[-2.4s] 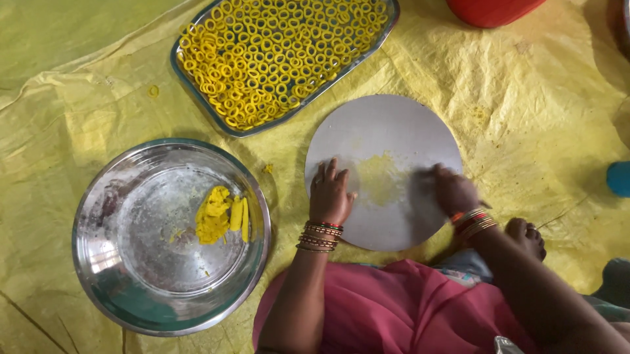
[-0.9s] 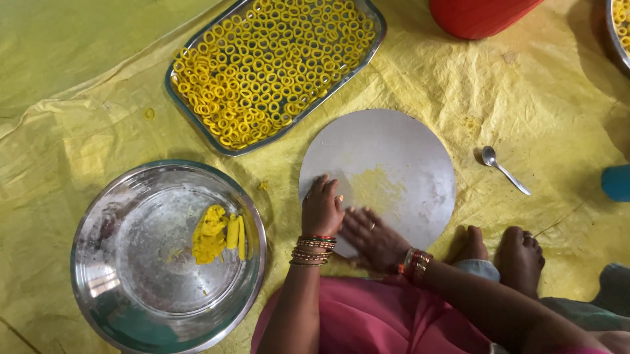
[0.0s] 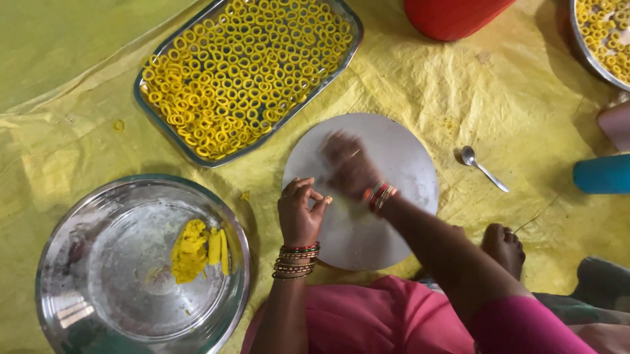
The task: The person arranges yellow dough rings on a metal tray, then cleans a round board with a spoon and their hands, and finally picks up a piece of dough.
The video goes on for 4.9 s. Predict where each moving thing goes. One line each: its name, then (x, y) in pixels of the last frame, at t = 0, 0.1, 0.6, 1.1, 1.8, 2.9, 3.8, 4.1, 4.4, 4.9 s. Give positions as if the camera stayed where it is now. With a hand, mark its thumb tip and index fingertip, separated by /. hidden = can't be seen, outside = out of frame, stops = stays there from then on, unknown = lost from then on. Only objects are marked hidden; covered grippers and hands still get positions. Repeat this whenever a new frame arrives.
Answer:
left hand: (327, 197)/(315, 182) (327, 196)/(315, 185) (354, 213)/(325, 182) (364, 222)/(337, 195) (345, 225)/(321, 194) (342, 238)/(324, 203) (363, 248)/(307, 198) stops
right hand: (323, 181)/(325, 145) (317, 223)/(307, 193) (388, 193)/(398, 162) (395, 185)/(391, 160) (369, 205)/(376, 163) (369, 235)/(360, 194) (361, 201)/(354, 174) (357, 217)/(352, 183) (352, 224)/(350, 190) (353, 216)/(345, 190)

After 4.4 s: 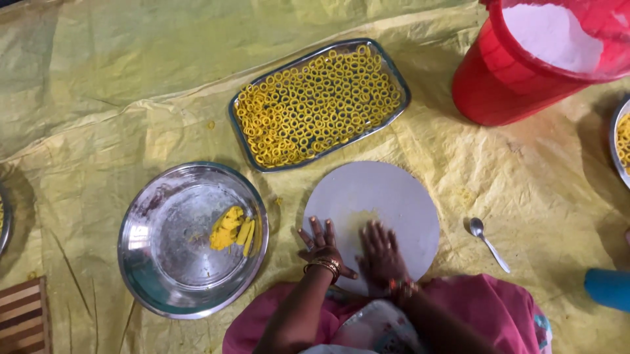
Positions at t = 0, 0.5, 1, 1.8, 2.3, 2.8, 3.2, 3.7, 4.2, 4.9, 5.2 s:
left hand: (358, 276)/(327, 217) (358, 273)/(327, 215) (378, 272)/(379, 240) (343, 200)/(323, 175) (356, 238)/(342, 210) (355, 237)/(342, 209) (353, 235)/(343, 209) (350, 234)/(337, 211) (360, 242)/(338, 211) (337, 244)/(318, 219) (319, 237)/(317, 233)
right hand: (359, 250)/(366, 221) (365, 247)/(365, 221) (379, 208)/(382, 188) (380, 210)/(383, 190) (375, 227)/(393, 202) (386, 228)/(428, 205) (384, 234)/(420, 207) (353, 262)/(353, 230) (354, 234)/(358, 201) (392, 231)/(405, 204) (326, 269)/(324, 248)

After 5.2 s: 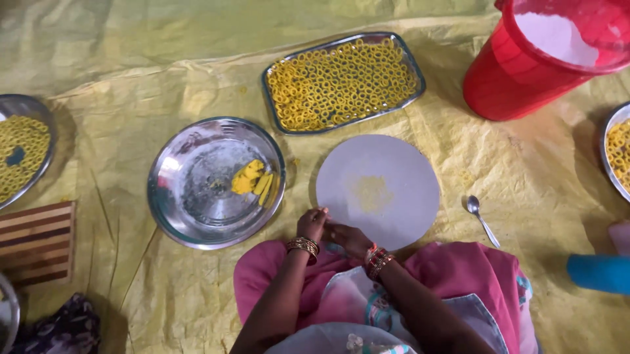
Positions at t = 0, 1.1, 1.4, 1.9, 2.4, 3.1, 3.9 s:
left hand: (325, 209)/(323, 208) (341, 185)/(344, 199) (332, 187)/(343, 194) (409, 235)/(401, 202) (360, 209)/(370, 202) (272, 190)/(265, 188) (272, 192)/(269, 191)
right hand: (328, 235)/(328, 218) (378, 212)/(349, 193) (345, 234)/(338, 208) (406, 220)/(387, 187) (364, 202)/(359, 191) (410, 216)/(409, 210) (403, 219)/(403, 213)

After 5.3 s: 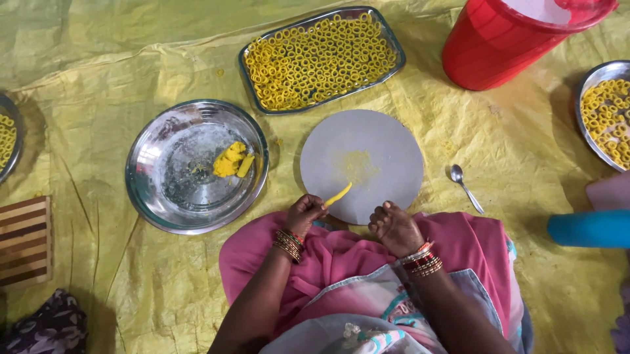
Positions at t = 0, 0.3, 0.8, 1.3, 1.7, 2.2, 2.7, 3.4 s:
long yellow dough strip: (338, 196) (339, 198) (342, 201) (342, 202) (342, 204) (346, 208) (360, 203) hidden
left hand: (321, 206)/(320, 203) (322, 207)/(321, 205) (325, 210)/(324, 207) (325, 211)/(324, 208) (326, 213)/(325, 210) (330, 216)/(329, 212) (336, 211)/(329, 193) (337, 211)/(325, 178)
right hand: (389, 205)/(387, 212) (381, 206)/(380, 211) (382, 201)/(382, 215) (390, 196)/(388, 218) (371, 214)/(381, 215) (377, 208)/(374, 206) (371, 213)/(369, 198) (343, 161)/(355, 141)

